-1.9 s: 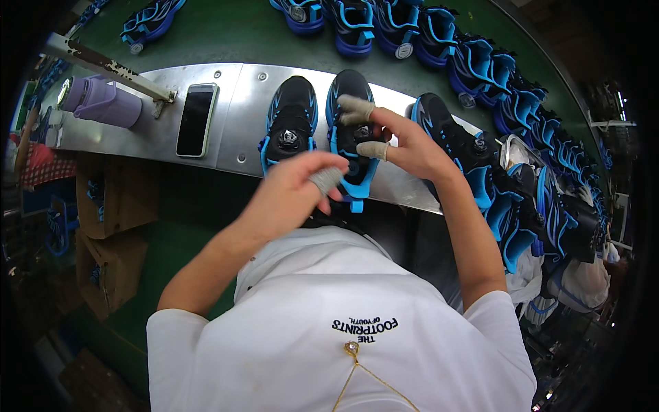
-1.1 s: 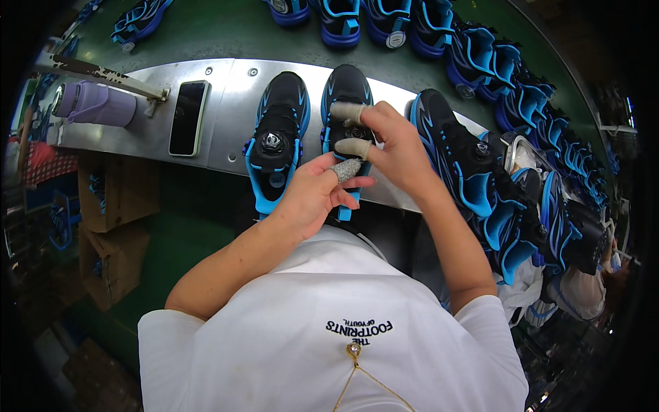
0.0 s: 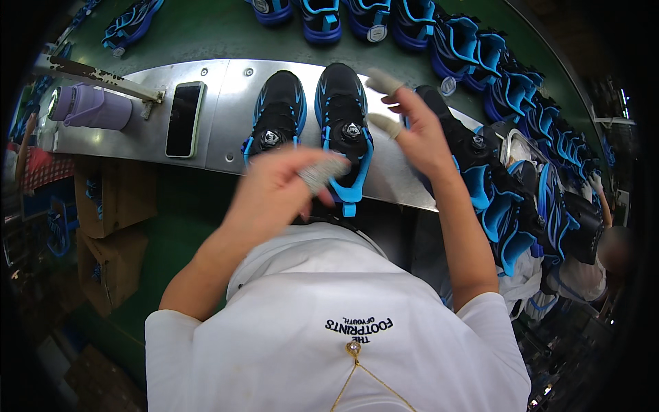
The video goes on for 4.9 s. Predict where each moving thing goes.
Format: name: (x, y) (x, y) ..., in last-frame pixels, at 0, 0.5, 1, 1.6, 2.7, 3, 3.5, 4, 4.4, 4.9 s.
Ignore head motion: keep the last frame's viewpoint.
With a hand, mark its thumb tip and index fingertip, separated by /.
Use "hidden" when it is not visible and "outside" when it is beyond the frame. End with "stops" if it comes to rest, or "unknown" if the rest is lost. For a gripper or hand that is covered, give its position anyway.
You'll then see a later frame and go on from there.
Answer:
black and blue dial sneaker: (276, 122) (272, 143) (267, 143) (265, 143) (260, 138) (256, 142) (250, 130) (225, 104) (136, 12) (142, 21)
black and blue dial sneaker: (344, 134) (344, 134) (344, 134) (344, 134) (344, 134) (344, 134) (344, 134) (293, 103) outside (170, 8)
black and blue dial sneaker: (369, 15) (369, 15) (369, 15) (369, 15) (369, 15) (369, 15) (369, 15) (369, 15) (369, 15) (308, 19)
black and blue dial sneaker: (414, 23) (414, 23) (414, 23) (414, 23) (414, 23) (414, 23) (414, 23) (414, 23) (414, 23) (348, 21)
left hand: (329, 174)/(337, 168) (278, 156)/(287, 118) (267, 156)/(275, 117) (276, 149)/(270, 114) (288, 148)/(268, 133) (289, 159)/(280, 142) (255, 147)/(261, 121) (287, 149)/(268, 129) (166, 8)/outside (325, 35)/(323, 29)
right hand: (370, 119)/(373, 77) (368, 97)/(356, 81) (335, 94)/(325, 83) (296, 90)/(288, 78) (288, 93)/(278, 79) (288, 95)/(277, 81) (346, 87)/(335, 76) (368, 88)/(356, 78) (352, 18)/(356, 3) (361, 48)/(348, 32)

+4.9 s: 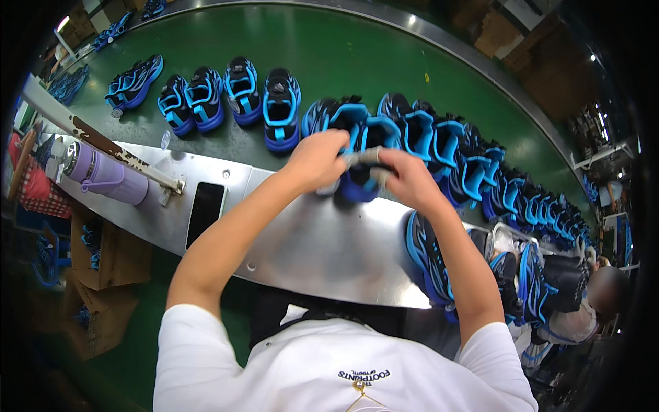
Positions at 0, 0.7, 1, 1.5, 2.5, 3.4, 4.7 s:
black and blue dial sneaker: (329, 139) (327, 274) (326, 265) (335, 269) (331, 270) (334, 268) (346, 269)
black and blue dial sneaker: (369, 154) (364, 251) (364, 251) (370, 256) (367, 256) (374, 263) (388, 267)
left hand: (344, 158)/(342, 151) (307, 254)/(329, 233) (304, 261)/(327, 254) (327, 266)/(335, 253) (325, 264)/(332, 243) (335, 269)/(337, 250) (364, 299)/(375, 288)
right hand: (375, 175)/(365, 159) (374, 251)/(366, 226) (392, 269)/(371, 254) (377, 270)/(371, 245) (371, 265)/(365, 248) (387, 276)/(376, 247) (388, 278)/(384, 248)

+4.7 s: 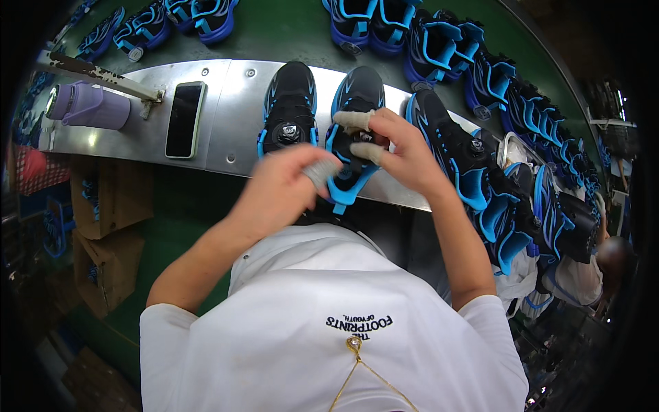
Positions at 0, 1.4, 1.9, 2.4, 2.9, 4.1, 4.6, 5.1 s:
black and blue dial sneaker: (288, 122) (288, 122) (288, 122) (292, 135) (290, 136) (286, 134) (282, 137) (284, 120)
left hand: (323, 170)/(338, 160) (354, 168)/(364, 167) (343, 174)/(351, 171) (296, 149)/(303, 122) (295, 151)/(298, 120) (268, 147)/(274, 138) (268, 168)/(285, 163) (307, 192)/(315, 172)
right hand: (356, 150)/(346, 113) (354, 153)/(340, 117) (360, 141)/(357, 101) (354, 97)/(346, 81) (336, 95)/(327, 84) (319, 126)/(301, 107) (294, 148)/(272, 121) (291, 145)/(284, 123)

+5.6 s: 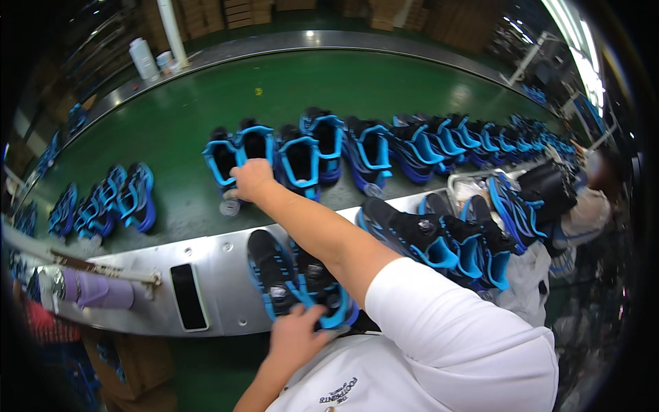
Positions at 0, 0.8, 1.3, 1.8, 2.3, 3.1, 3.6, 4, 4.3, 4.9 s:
black and blue dial sneaker: (274, 275) (168, 210) stops
black and blue dial sneaker: (323, 285) (196, 196) stops
black and blue dial sneaker: (224, 165) (275, 215) (270, 278) (271, 279) (277, 281) (283, 281) stops
black and blue dial sneaker: (257, 149) (319, 210) (314, 279) (316, 275) (322, 277) (328, 281) stops
left hand: (329, 329)/(320, 312) (247, 241)/(230, 212) (265, 275)/(262, 249) (286, 301)/(285, 274) (293, 291)/(290, 275) (284, 275)/(281, 260) (285, 273)/(280, 260) (279, 275)/(276, 255) (284, 281)/(289, 264) (284, 276)/(279, 254)
right hand: (227, 201)/(241, 180) (300, 249)/(301, 231) (334, 281)/(313, 259) (336, 296)/(314, 281) (337, 301)/(330, 297) (338, 279)/(320, 269) (338, 281)/(319, 267) (336, 286)/(322, 275) (338, 286)/(316, 270) (338, 285)/(316, 268)

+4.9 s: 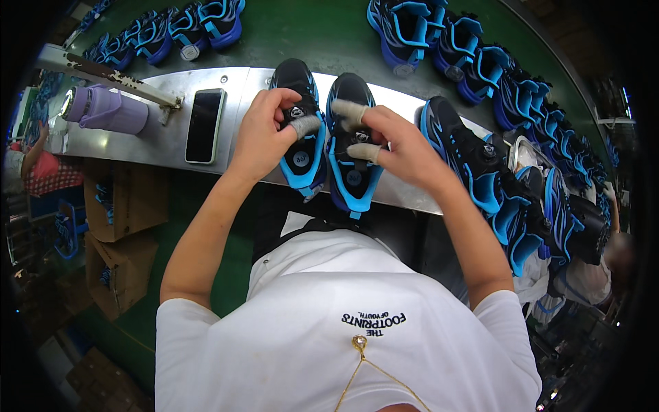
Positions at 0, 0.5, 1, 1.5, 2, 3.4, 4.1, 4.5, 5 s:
black and blue dial sneaker: (298, 128) (299, 126) (299, 130) (300, 127) (300, 127) (290, 130) (292, 126) (299, 120) (223, 11)
black and blue dial sneaker: (353, 142) (359, 142) (361, 144) (368, 141) (370, 141) (364, 149) (364, 149) (367, 142) (271, 6)
black and blue dial sneaker: (399, 34) (399, 34) (399, 34) (399, 34) (399, 34) (399, 34) (399, 34) (399, 34) (359, 12)
left hand: (301, 123)/(306, 97) (309, 126)/(311, 100) (300, 125)/(307, 103) (358, 180)/(369, 178) (363, 173)/(374, 164) (301, 146)/(309, 120) (289, 155)/(311, 149) (342, 172)/(345, 165) (352, 11)/(347, 2)
right hand: (357, 153)/(342, 123) (358, 152)/(346, 117) (361, 154)/(348, 122) (369, 153)/(358, 120) (362, 159)/(357, 120) (302, 84)/(296, 77) (356, 102)/(346, 95) (398, 122)/(391, 114) (429, 36)/(425, 22)

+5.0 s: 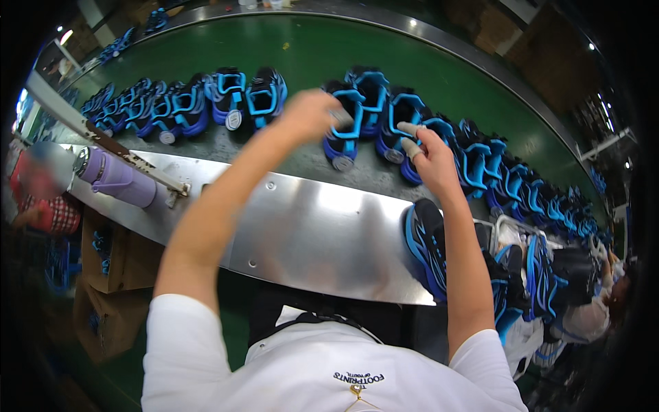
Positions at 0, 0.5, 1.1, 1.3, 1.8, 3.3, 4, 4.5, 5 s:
black and blue dial sneaker: (343, 126) (320, 195) (320, 258) (326, 258) (327, 251) (331, 254) (333, 258) (335, 259) (331, 256)
black and blue dial sneaker: (370, 99) (367, 150) (366, 256) (369, 255) (373, 255) (376, 256) (380, 261) stops
left hand: (338, 121)/(334, 110) (324, 236)/(319, 226) (317, 254)/(323, 227) (318, 259)/(334, 234) (329, 286)/(339, 269) (332, 263)/(339, 245) (333, 267)/(342, 241) (335, 268)/(342, 244) (385, 285)/(392, 279)
right hand: (405, 145)/(402, 130) (380, 171)/(369, 158) (391, 257)/(382, 227) (387, 249)/(381, 227) (380, 282)/(369, 260) (383, 267)/(371, 243) (385, 270)/(374, 243) stops

